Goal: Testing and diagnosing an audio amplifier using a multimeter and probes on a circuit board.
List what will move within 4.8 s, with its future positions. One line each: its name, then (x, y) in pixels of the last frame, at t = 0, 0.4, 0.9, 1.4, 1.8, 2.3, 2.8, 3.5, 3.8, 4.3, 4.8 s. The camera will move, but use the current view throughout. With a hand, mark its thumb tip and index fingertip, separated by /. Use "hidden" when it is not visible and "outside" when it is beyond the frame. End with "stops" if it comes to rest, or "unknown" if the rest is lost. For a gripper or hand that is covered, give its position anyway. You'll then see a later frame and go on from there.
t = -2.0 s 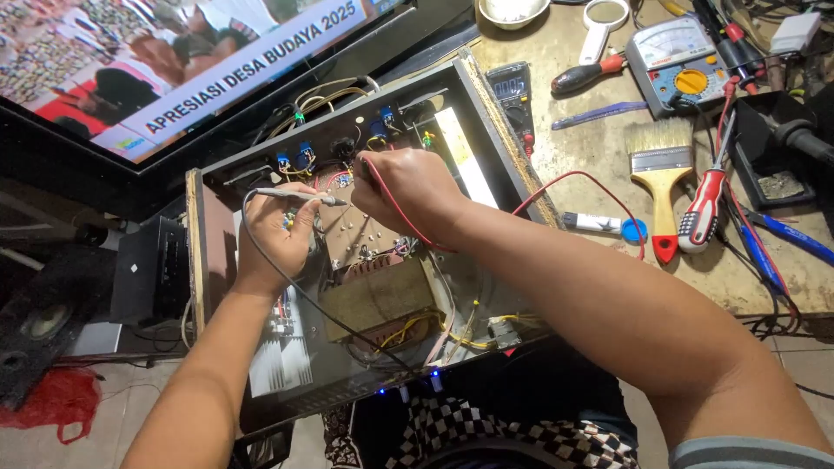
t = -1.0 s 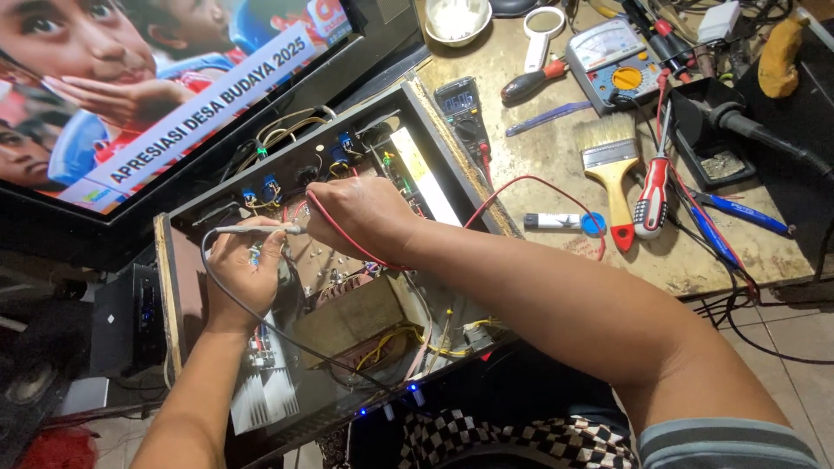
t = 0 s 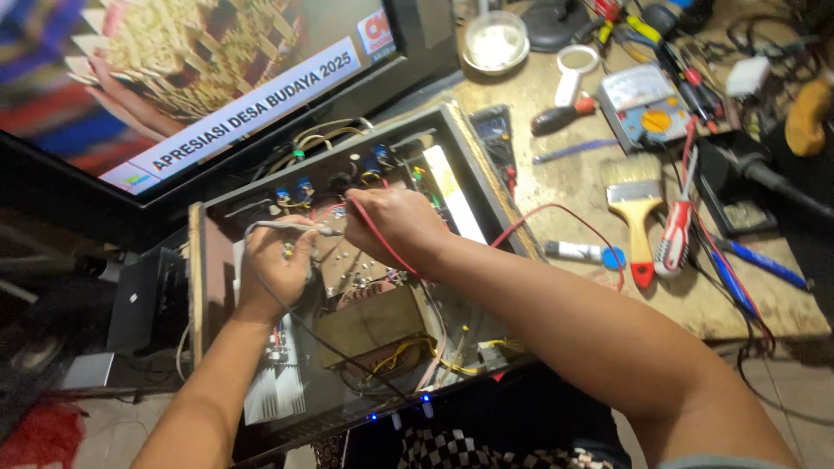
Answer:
grey multimeter probe with red tip and lead: (347, 199) (352, 219) (345, 223) (342, 227) (343, 227) (342, 227) (340, 226) stops
right hand: (346, 224)/(358, 219) (337, 229)/(353, 229) (336, 234)/(344, 229) (334, 235)/(345, 233) (334, 233)/(350, 237) (332, 231)/(344, 235) (332, 229)/(340, 233) (333, 230)/(342, 234) (333, 228)/(340, 234) (333, 229)/(345, 226) (330, 226)/(345, 230)

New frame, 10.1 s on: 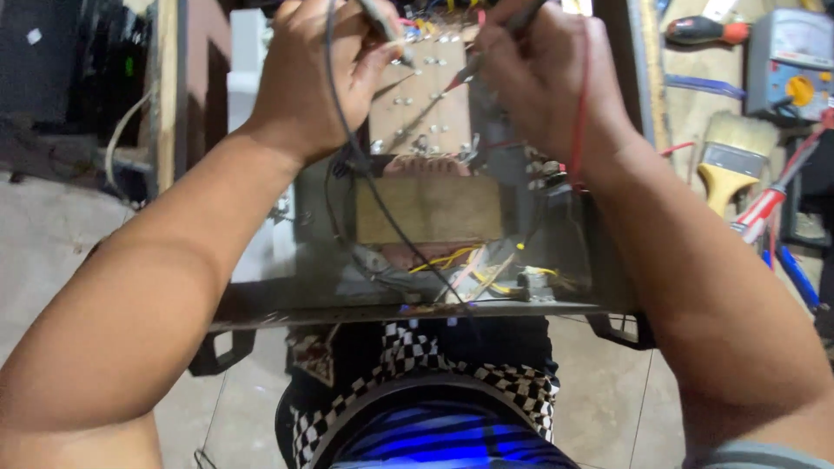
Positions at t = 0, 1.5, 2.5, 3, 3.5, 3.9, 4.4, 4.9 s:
grey multimeter probe with black tip and lead: (383, 21) (141, 261) (117, 266) (109, 268) (126, 255) (135, 263) (133, 270) (131, 274)
grey multimeter probe with red tip and lead: (502, 33) hidden (716, 191) (734, 287) (492, 324) (485, 317) stops
left hand: (393, 47)/(395, 37) (194, 249)/(188, 207) (155, 258)/(130, 227) (150, 259)/(125, 227) (162, 245)/(143, 213) (169, 252)/(151, 222) (167, 260)/(146, 227) (167, 264)/(147, 232)

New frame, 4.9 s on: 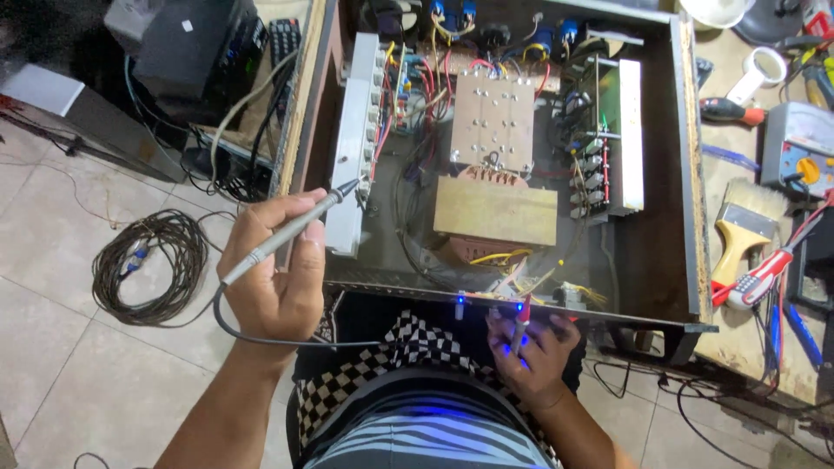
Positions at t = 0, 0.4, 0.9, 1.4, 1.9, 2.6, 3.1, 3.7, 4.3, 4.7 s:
grey multimeter probe with black tip and lead: (288, 233) (296, 238) (310, 234) (316, 230) (327, 235) (325, 234) (317, 228) (307, 226) stops
grey multimeter probe with red tip and lead: (520, 328) (633, 386) (776, 237) (772, 248) (778, 250) (766, 245) (765, 241) (765, 249) stops
left hand: (312, 231)/(309, 201) (320, 240)/(317, 208) (330, 240)/(330, 212) (334, 237)/(333, 216) (349, 240)/(349, 211) (346, 243)/(349, 212) (340, 232)/(340, 208) (335, 229)/(333, 204) stops
right hand: (501, 317)/(500, 341) (556, 362)/(556, 377) (703, 273)/(729, 258) (708, 278)/(724, 264) (720, 269)/(733, 267) (715, 263)/(724, 264) stops

